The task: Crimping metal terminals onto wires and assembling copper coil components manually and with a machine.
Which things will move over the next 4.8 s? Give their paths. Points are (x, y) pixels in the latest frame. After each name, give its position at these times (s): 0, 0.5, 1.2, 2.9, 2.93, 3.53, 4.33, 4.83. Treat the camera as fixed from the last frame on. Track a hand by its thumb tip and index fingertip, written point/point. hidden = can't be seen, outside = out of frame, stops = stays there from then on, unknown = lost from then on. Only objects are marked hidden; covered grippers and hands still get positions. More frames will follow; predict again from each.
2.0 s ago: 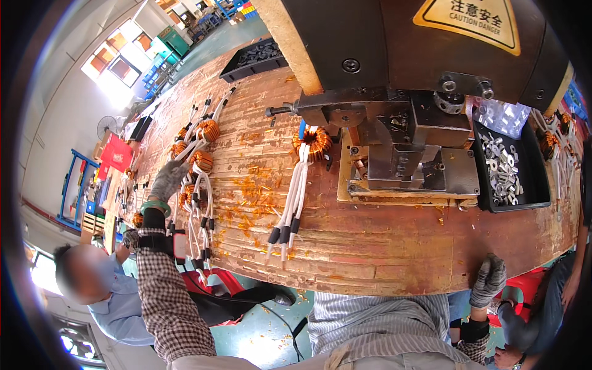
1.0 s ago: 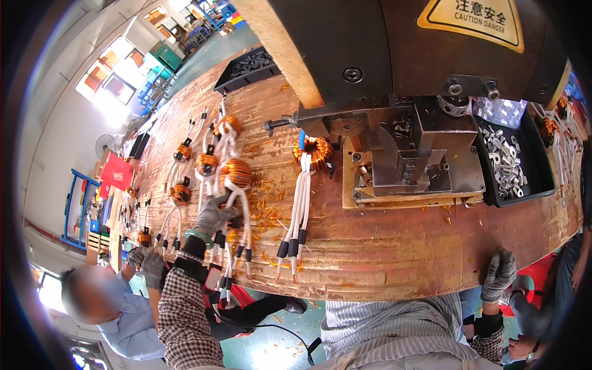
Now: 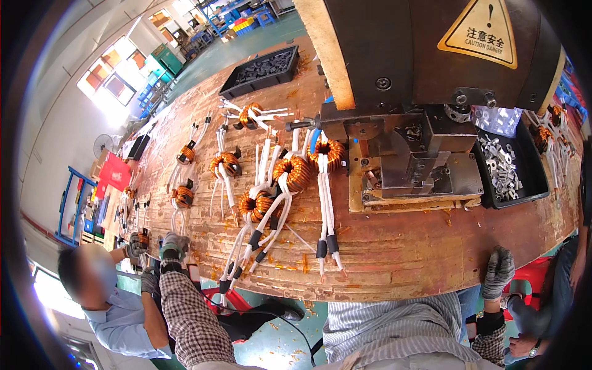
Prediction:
copper toroidal coil with white leads: (327, 154) (327, 154) (327, 154) (327, 154) (327, 154) (336, 150) (254, 261) (330, 323)
copper toroidal coil with white leads: (292, 173) (292, 173) (292, 173) (299, 157) (293, 155) (273, 158) stops
copper toroidal coil with white leads: (182, 196) (215, 192) (219, 189) stops
copper toroidal coil with white leads: (186, 154) (186, 154) (205, 151) (244, 161) (244, 161) (244, 161) hidden hidden
left hand: (192, 237)/(187, 236) (224, 238)/(218, 228) (198, 193)/(192, 188) (296, 176)/(289, 143) (293, 174)/(285, 143) (334, 179)/(328, 183) (262, 293)/(263, 286) (302, 331)/(287, 313)
right hand: (498, 256)/(500, 251) (500, 255)/(502, 249) (498, 259)/(502, 257) (489, 261)/(494, 257) (489, 262)/(494, 258) (491, 271)/(495, 267) (501, 307)/(505, 304) (399, 332)/(391, 317)

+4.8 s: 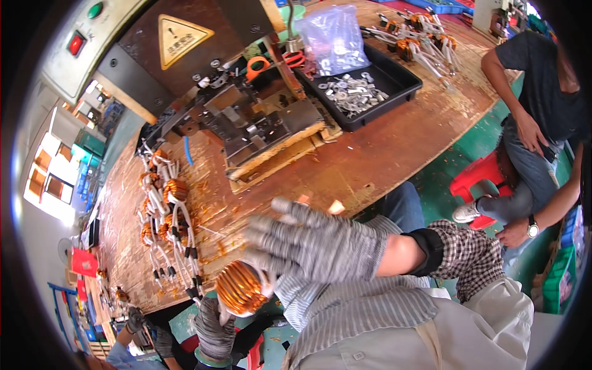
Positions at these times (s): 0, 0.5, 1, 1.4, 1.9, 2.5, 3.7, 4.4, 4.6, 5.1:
copper toroidal coil with white leads: (242, 288) (232, 225) (227, 217) (226, 212) (236, 213) (232, 209) (250, 205) (240, 205) (239, 206) (233, 207)
silver ring terminal lug: hidden hidden hidden hidden hidden hidden (449, 133) (323, 200) stops
left hand: (238, 310)/(219, 298) (200, 234)/(190, 214) (278, 236)/(279, 203) (275, 229)/(267, 215) (237, 235)/(198, 220) (295, 213)/(296, 197) (304, 206)/(308, 200) (304, 204)/(307, 197) (307, 206)/(307, 197) (311, 207)/(313, 191)
right hand: (285, 265)/(251, 248) (305, 227)/(311, 205) (291, 220)/(295, 208) (306, 216)/(310, 209) (308, 214)/(316, 207) (310, 212)/(315, 204) (452, 136)/(445, 129) (333, 199)/(327, 201) (331, 200)/(325, 201) (332, 194)/(325, 198)

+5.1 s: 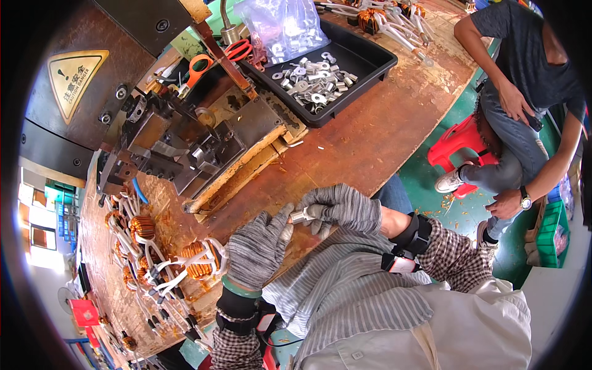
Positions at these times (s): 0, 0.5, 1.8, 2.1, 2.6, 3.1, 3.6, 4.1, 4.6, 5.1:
copper toroidal coil with white leads: (199, 259) (200, 261) (199, 264) (202, 258) (144, 282) (132, 232) (136, 225) (130, 231) (136, 234) (138, 227)
silver ring terminal lug: (301, 216) (299, 219) (288, 228) (289, 221) (253, 179) (205, 157) (203, 158) (195, 162) (200, 169) (205, 166)
left hand: (287, 229)/(285, 209) (288, 232)/(283, 211) (220, 290)/(190, 278) (219, 281)/(194, 243) (182, 299)/(137, 257) (154, 249)/(130, 219) (155, 248)/(131, 208) (150, 247)/(128, 213) (153, 247)/(131, 215) (154, 244)/(132, 209)
right hand: (309, 211)/(301, 215) (309, 213)/(301, 214) (301, 224)/(296, 218) (297, 214)/(292, 211) (264, 168)/(252, 164) (211, 145)/(212, 143) (214, 144)/(211, 144) (211, 148)/(209, 148) (293, 94)/(290, 87) (328, 90)/(328, 85)

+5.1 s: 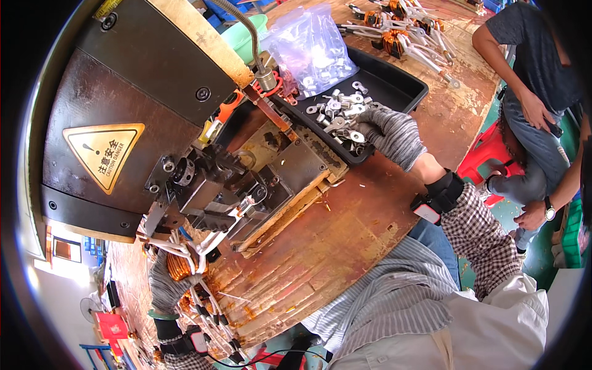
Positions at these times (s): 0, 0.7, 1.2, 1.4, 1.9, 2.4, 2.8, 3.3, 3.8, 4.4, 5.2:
copper toroidal coil with white leads: (182, 264) (180, 266) (181, 265) (181, 265) (181, 267) (256, 319) (363, 298) (491, 89) (422, 38) (424, 62) (412, 42)
silver ring terminal lug: (246, 203) (247, 204) (247, 204) (247, 204) (249, 198) (376, 251) (444, 230) (506, 201) (462, 117) (469, 98) (474, 81)
left hand: (200, 279)/(175, 246) (200, 278)/(174, 246) (199, 278)/(176, 247) (200, 278)/(175, 246) (197, 281)/(174, 251) (279, 307)/(258, 268) (356, 351)/(352, 322) (297, 327)/(286, 319) (278, 318)/(273, 309) (284, 318)/(275, 307) (290, 305)/(283, 298)
right hand: (364, 127)/(363, 121) (362, 128)/(362, 122) (361, 127)/(362, 122) (360, 128)/(363, 123) (363, 130)/(363, 122) (299, 302)/(269, 297) (412, 284)/(402, 262) (489, 146)/(485, 157) (429, 67)/(437, 83) (426, 96)/(417, 67) (405, 57)/(398, 40)

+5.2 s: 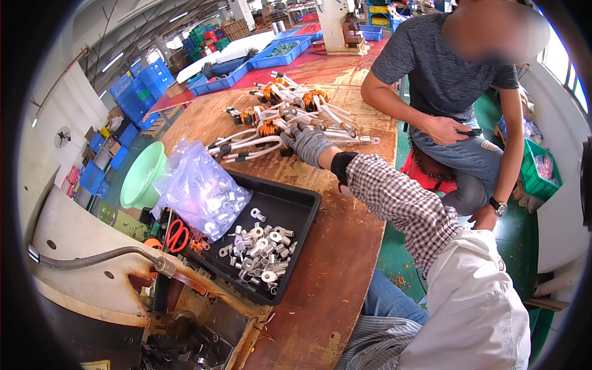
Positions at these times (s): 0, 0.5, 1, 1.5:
copper toroidal coil with white leads: (292, 137) (275, 155) stops
right hand: (294, 150)/(282, 133) (315, 133)/(300, 116) (351, 287)/(340, 280) (341, 302)/(333, 297)

